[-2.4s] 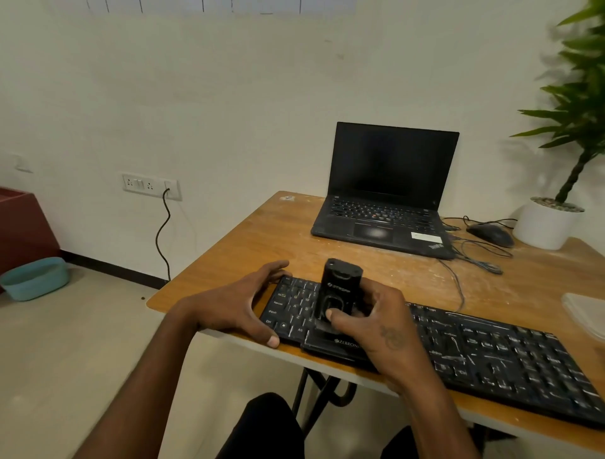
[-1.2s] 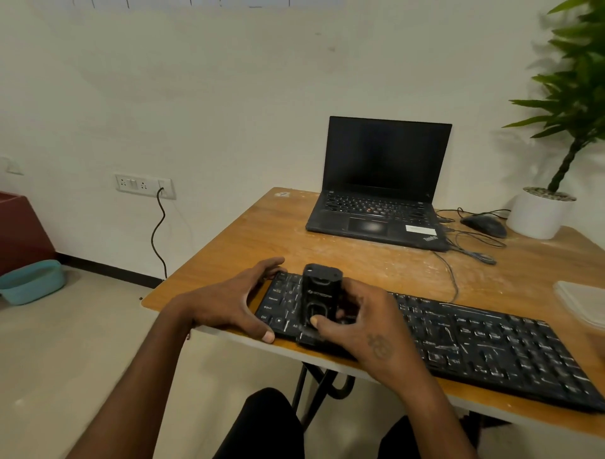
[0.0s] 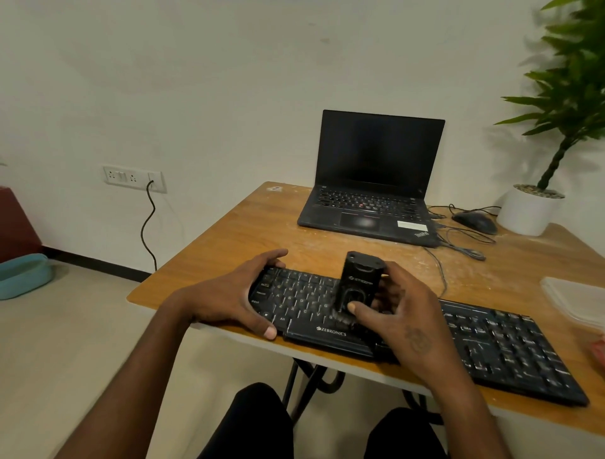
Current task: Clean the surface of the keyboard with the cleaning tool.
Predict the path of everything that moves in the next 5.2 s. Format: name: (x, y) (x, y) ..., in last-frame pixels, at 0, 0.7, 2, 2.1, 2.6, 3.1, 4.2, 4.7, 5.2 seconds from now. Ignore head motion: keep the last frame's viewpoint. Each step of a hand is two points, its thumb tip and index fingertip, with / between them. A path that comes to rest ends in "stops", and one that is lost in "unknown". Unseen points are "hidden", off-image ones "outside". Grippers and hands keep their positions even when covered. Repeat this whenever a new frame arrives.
black handheld cleaning brush: (358, 287) (372, 281) (324, 252) (343, 255) (351, 260) (352, 264) (331, 274) (315, 284) (331, 281)
right hand: (349, 308)/(359, 264) (365, 301)/(376, 244) (321, 266)/(327, 217) (340, 268)/(348, 219) (349, 276)/(357, 225) (348, 281)/(358, 229) (327, 290)/(331, 236) (314, 294)/(311, 242) (326, 293)/(327, 237)

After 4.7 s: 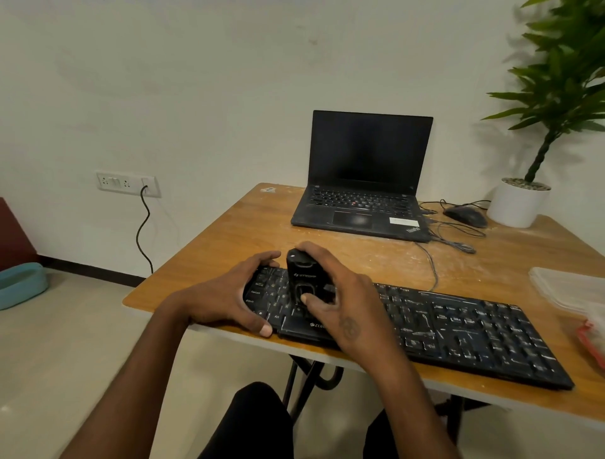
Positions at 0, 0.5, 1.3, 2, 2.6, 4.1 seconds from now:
black handheld cleaning brush: (306, 281) (322, 278) (363, 291) (365, 298) (362, 301) (383, 285)
right hand: (307, 291)/(301, 240) (318, 289)/(317, 234) (357, 312)/(359, 255) (358, 322)/(363, 263) (354, 324)/(356, 265) (373, 303)/(383, 245)

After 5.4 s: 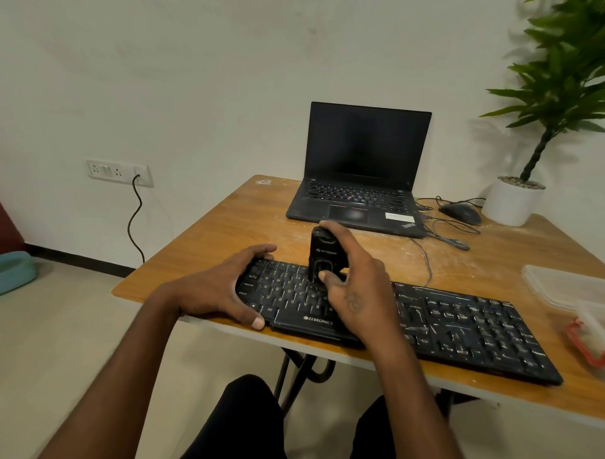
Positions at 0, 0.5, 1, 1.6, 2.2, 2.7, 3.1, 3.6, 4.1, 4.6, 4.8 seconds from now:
black handheld cleaning brush: (326, 257) (328, 247) (332, 249) (343, 252) (364, 256) (387, 257) (407, 262) (376, 264) (360, 268) (355, 270) (384, 278)
right hand: (324, 273)/(327, 219) (326, 262)/(331, 210) (333, 264)/(335, 212) (344, 269)/(344, 215) (364, 274)/(366, 221) (386, 275)/(390, 222) (404, 283)/(410, 227) (374, 283)/(375, 226) (361, 289)/(355, 229) (353, 290)/(350, 234) (378, 296)/(381, 238)

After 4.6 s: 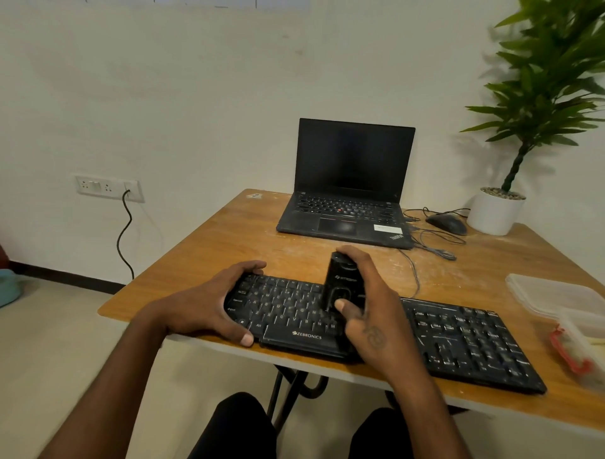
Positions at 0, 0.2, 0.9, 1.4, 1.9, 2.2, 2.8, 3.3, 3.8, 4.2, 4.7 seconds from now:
black handheld cleaning brush: (342, 284) (370, 292) (354, 296) (365, 307) (390, 321) (359, 313) (391, 313) (379, 304) (367, 295) (389, 293) (402, 297)
right hand: (341, 304)/(336, 249) (366, 310)/(366, 252) (353, 318)/(347, 260) (362, 328)/(358, 270) (383, 341)/(381, 282) (361, 335)/(350, 276) (392, 338)/(388, 276) (380, 329)/(375, 267) (370, 319)/(363, 259) (388, 316)/(383, 255) (403, 322)/(399, 259)

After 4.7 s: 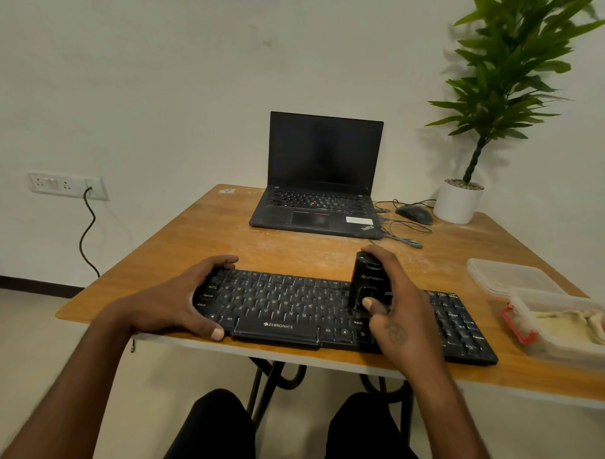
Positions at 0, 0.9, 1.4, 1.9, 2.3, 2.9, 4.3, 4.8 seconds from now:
black handheld cleaning brush: (370, 283) (349, 273) (335, 267) (321, 257) (383, 261) (389, 274) (381, 282) (395, 298)
right hand: (372, 307)/(365, 246) (352, 296)/(346, 237) (343, 288)/(332, 230) (327, 278)/(318, 222) (384, 278)/(385, 226) (390, 291)/(390, 236) (383, 303)/(380, 245) (397, 323)/(393, 262)

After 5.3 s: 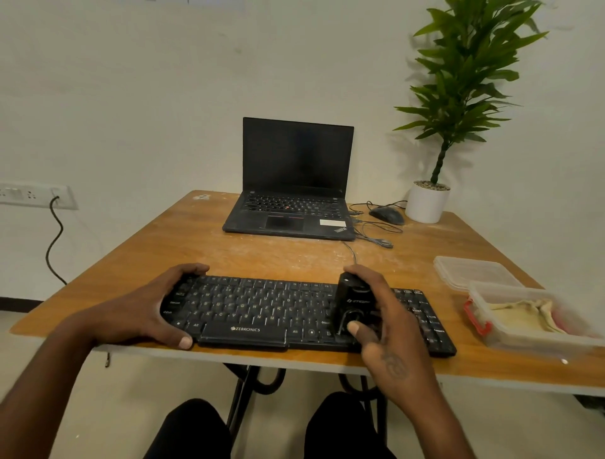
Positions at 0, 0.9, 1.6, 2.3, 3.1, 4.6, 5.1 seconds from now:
black handheld cleaning brush: (354, 306) (400, 299) (362, 296) (391, 289) (376, 268) (338, 264) (351, 276)
right hand: (357, 329)/(347, 270) (399, 320)/(397, 261) (368, 316)/(355, 257) (392, 308)/(385, 254) (380, 290)/(372, 236) (344, 280)/(333, 230) (357, 294)/(346, 241)

